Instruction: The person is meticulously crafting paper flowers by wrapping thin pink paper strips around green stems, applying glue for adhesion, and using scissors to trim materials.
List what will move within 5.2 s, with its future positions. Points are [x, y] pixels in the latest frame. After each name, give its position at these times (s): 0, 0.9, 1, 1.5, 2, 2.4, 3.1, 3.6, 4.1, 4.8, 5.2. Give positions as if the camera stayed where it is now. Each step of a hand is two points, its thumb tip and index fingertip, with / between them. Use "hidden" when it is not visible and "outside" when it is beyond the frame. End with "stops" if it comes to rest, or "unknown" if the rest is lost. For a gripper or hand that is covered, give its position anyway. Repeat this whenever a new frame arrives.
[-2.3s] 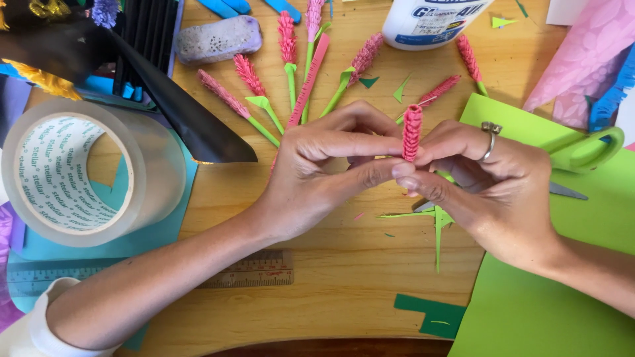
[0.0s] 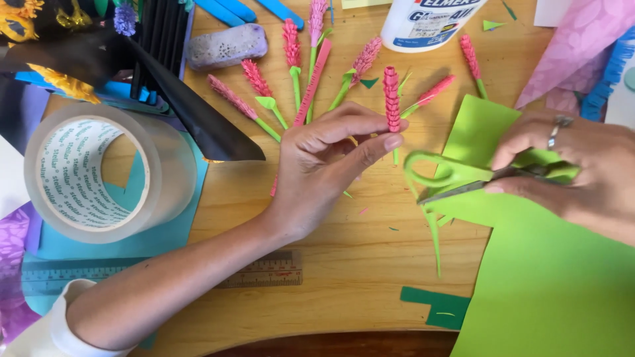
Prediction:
pink paper flower with green stem: [393, 107] [388, 109] [392, 114] [390, 123] [390, 116] [390, 116] [393, 116] [392, 116] [394, 117] stops
green-handled scissors: [481, 178] [501, 122] [495, 125] [456, 153] [453, 148] [461, 140] [465, 150] [459, 145] [459, 162] [454, 153] [447, 159]
left hand: [395, 146]/[397, 132] [390, 149]/[386, 129] [392, 150]/[384, 132] [399, 157]/[384, 139] [400, 159]/[383, 142] [399, 159]/[385, 141] [399, 158]/[387, 143] [400, 159]/[382, 145] [401, 158]/[384, 143] [400, 158]/[376, 145] [398, 156]/[375, 145]
right hand: [493, 191]/[497, 168] [484, 118]/[499, 114] [475, 125]/[491, 113] [469, 147]/[477, 130] [466, 145]/[476, 127] [470, 136]/[482, 123] [471, 143]/[486, 128] [465, 140]/[479, 126] [462, 157]/[476, 136] [461, 148]/[474, 131] [457, 160]/[468, 138]

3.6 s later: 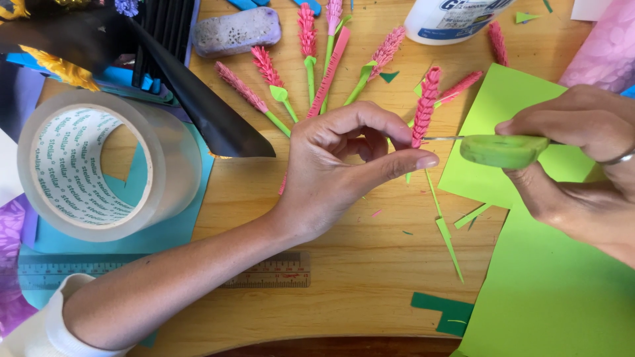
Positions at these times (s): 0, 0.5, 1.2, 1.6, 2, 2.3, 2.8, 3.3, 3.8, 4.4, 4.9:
pink paper flower with green stem: [424, 114] [426, 116] [431, 115] [430, 115] [432, 111] [434, 106] [439, 96] [449, 105] stops
green-handled scissors: [491, 148] [490, 166] [486, 156] [478, 163] [495, 154] [541, 155] [541, 143] [530, 140] [508, 153] [517, 174] [516, 161]
left hand: [430, 162]/[410, 146] [430, 161]/[412, 144] [431, 162]/[404, 146] [428, 159]/[403, 146] [428, 157]/[407, 143] [423, 152]/[417, 133] [416, 146]/[420, 121] [421, 150]/[434, 137] [421, 151]/[436, 139] [421, 152]/[437, 139] [424, 156]/[431, 134]
right hand: [495, 141]/[513, 127] [491, 160]/[509, 138] [492, 151]/[509, 132] [486, 163]/[501, 140] [501, 149]/[520, 129] [512, 141]/[523, 133] [514, 133]/[525, 124] [505, 131]/[528, 121] [497, 145]/[520, 128] [502, 169]/[509, 138] [512, 171]/[517, 131]

